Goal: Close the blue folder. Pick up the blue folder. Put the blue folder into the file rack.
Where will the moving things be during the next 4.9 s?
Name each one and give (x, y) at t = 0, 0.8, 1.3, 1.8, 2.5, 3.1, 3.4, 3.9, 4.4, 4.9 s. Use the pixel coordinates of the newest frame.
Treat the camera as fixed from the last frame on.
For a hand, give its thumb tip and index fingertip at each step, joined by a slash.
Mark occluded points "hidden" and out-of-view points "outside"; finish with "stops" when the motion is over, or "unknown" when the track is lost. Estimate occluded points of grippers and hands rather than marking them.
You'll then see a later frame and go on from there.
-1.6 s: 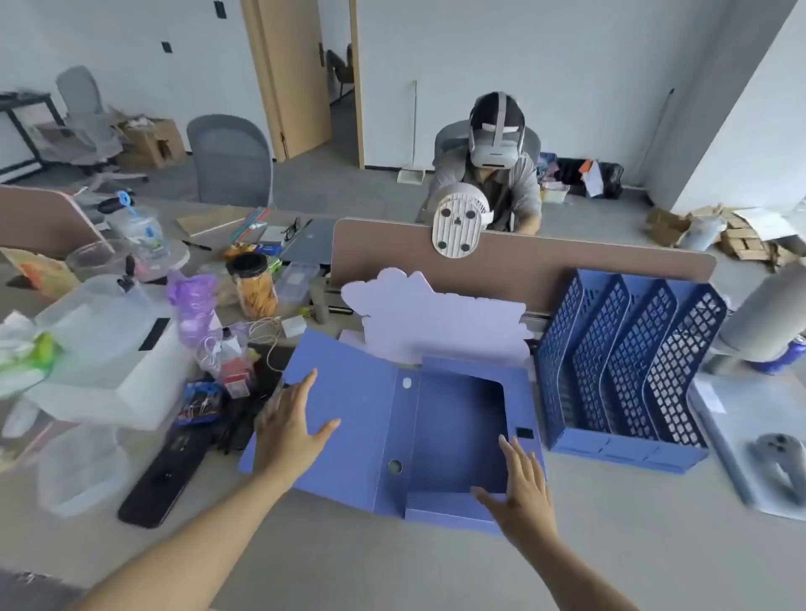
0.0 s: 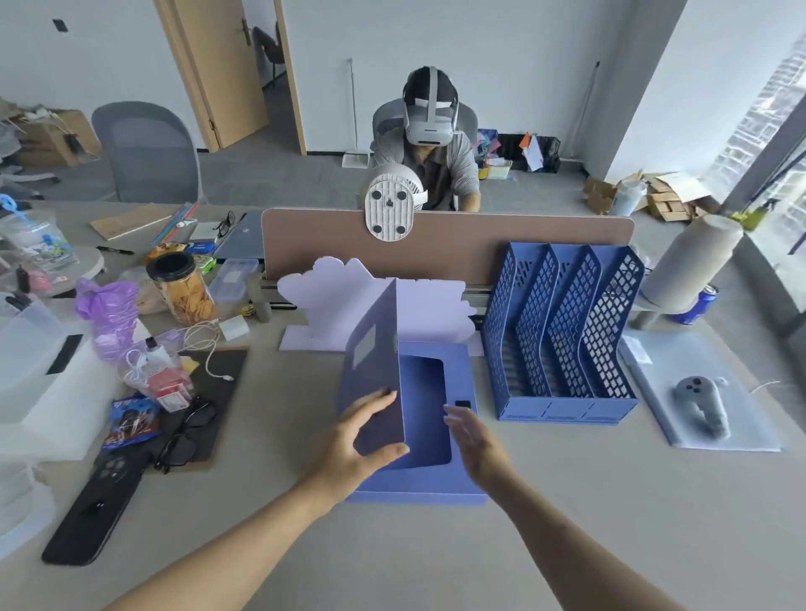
blue box folder: (405, 409) (415, 415) (419, 421) (420, 423) (417, 424) (425, 364) (488, 327) (604, 311) (578, 305) (556, 294)
left hand: (405, 442)/(396, 391) (414, 434)/(361, 394) (421, 438)/(370, 393) (419, 441)/(372, 395) (407, 438)/(373, 385) (408, 402)/(369, 341) (462, 374)/(427, 296) (586, 325)/(561, 262) (575, 283)/(563, 243) (550, 287)/(545, 242)
right hand: (453, 422)/(443, 413) (461, 442)/(474, 398) unknown

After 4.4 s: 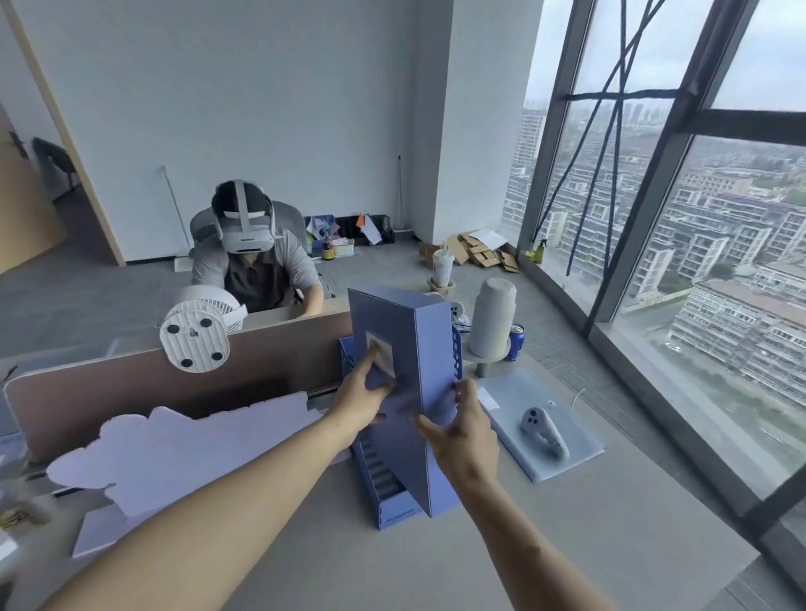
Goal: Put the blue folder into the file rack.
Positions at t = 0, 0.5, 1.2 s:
blue box folder: (409, 388) (389, 376) (384, 397)
left hand: (393, 376)/(374, 339) (376, 383)/(361, 340) (382, 420)/(362, 382)
right hand: (418, 414)/(450, 404) (385, 425)/(416, 414) (379, 470)/(404, 442)

